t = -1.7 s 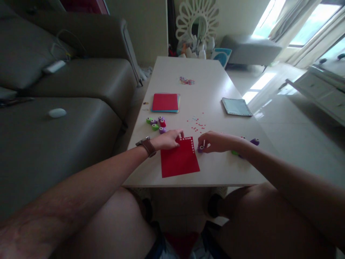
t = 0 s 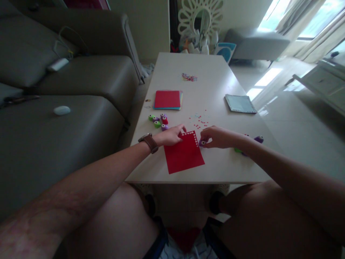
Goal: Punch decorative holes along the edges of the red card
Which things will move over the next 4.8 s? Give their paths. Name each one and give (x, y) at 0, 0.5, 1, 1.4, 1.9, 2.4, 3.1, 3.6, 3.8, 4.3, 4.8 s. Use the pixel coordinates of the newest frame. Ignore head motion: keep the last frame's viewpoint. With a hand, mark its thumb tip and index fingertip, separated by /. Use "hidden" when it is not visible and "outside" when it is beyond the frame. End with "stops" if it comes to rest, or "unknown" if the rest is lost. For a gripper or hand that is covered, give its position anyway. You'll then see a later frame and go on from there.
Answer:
purple craft punch: (202, 143) (201, 145) (201, 147) (201, 149) (199, 148) (199, 148) (206, 143) (213, 139) (217, 140) stops
left hand: (182, 142)/(187, 135) (182, 142)/(186, 135) (191, 146)/(189, 139) (193, 153)/(187, 147) (193, 152)/(190, 146) (202, 145)/(190, 145) (195, 150)/(191, 144) (191, 153)/(190, 145) stops
right hand: (203, 146)/(205, 145) (203, 148)/(204, 146) (203, 150)/(201, 148) (202, 149)/(201, 149) (199, 148)/(199, 149) (200, 147)/(198, 147) (206, 141)/(209, 141) (216, 142)/(213, 141) (219, 143)/(216, 141) (213, 141)/(204, 139) (212, 139)/(201, 136)

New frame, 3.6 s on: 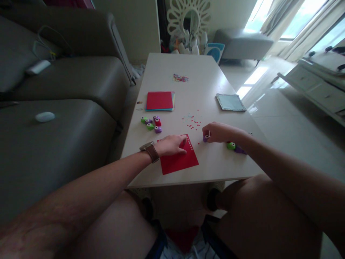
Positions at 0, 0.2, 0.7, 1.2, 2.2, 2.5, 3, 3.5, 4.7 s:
purple craft punch: (206, 138) (210, 139) (210, 140) (210, 141) (189, 136) (168, 131) (146, 135) (147, 134) (146, 137)
red craft punch: hidden hidden hidden hidden (219, 132) (219, 132) (219, 132) (219, 132) (200, 143)
left hand: (186, 153)/(184, 145) (186, 153)/(184, 145) (186, 153)/(183, 147) (186, 153)/(182, 147) (194, 135)/(190, 132) (174, 134)/(170, 130) (151, 138)/(149, 136) (155, 137)/(153, 132) (179, 153)/(177, 140)
right hand: (209, 141)/(206, 140) (212, 141)/(209, 140) (206, 140)/(197, 139) (205, 138)/(195, 136) (184, 142)/(184, 136) (200, 125)/(199, 118) (229, 117)/(228, 116) (226, 130)/(221, 125) (200, 147)/(196, 144)

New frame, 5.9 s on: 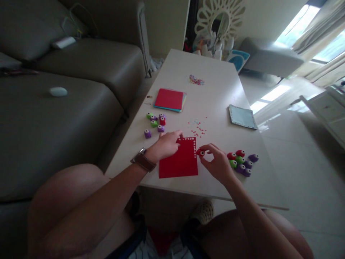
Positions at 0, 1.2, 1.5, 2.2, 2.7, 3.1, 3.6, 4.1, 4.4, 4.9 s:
red craft punch: (201, 153) (198, 159) (197, 160) (197, 161) (196, 160) (198, 160) (198, 161) (198, 161) (199, 161) (204, 159)
left hand: (178, 144)/(183, 141) (177, 145)/(182, 141) (180, 146)/(183, 136) (189, 161)/(185, 155) (192, 163)/(185, 155) (197, 162)/(185, 156) (199, 161)/(186, 155) (200, 161)/(186, 154) (198, 161)/(186, 153) (190, 163)/(185, 157)
right hand: (204, 157)/(199, 152) (201, 163)/(195, 160) (199, 164)/(194, 160) (197, 160)/(196, 160) (196, 160)/(194, 160) (195, 160)/(195, 160) (193, 160)/(197, 159) (192, 160)/(198, 159) (195, 160)/(197, 158) (203, 155)/(206, 155)

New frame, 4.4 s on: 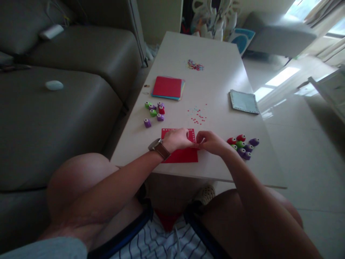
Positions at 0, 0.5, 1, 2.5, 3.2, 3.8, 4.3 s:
red card with punched edges: (180, 146) (179, 146) (179, 145) (187, 147) stops
red craft punch: (199, 146) (204, 143) (211, 138) (208, 138) (179, 127) (165, 127) hidden
left hand: (198, 146)/(187, 141) (190, 149)/(185, 144) (187, 152)/(186, 144) (198, 150)/(196, 142) (181, 130)/(182, 129) (164, 127)/(165, 127) (167, 128)/(170, 128)
right hand: (195, 146)/(197, 144) (203, 140)/(206, 140) (210, 140)/(210, 138) (210, 142)/(205, 133) (205, 140)/(202, 135) (205, 142)/(200, 142) (205, 142)/(200, 143)

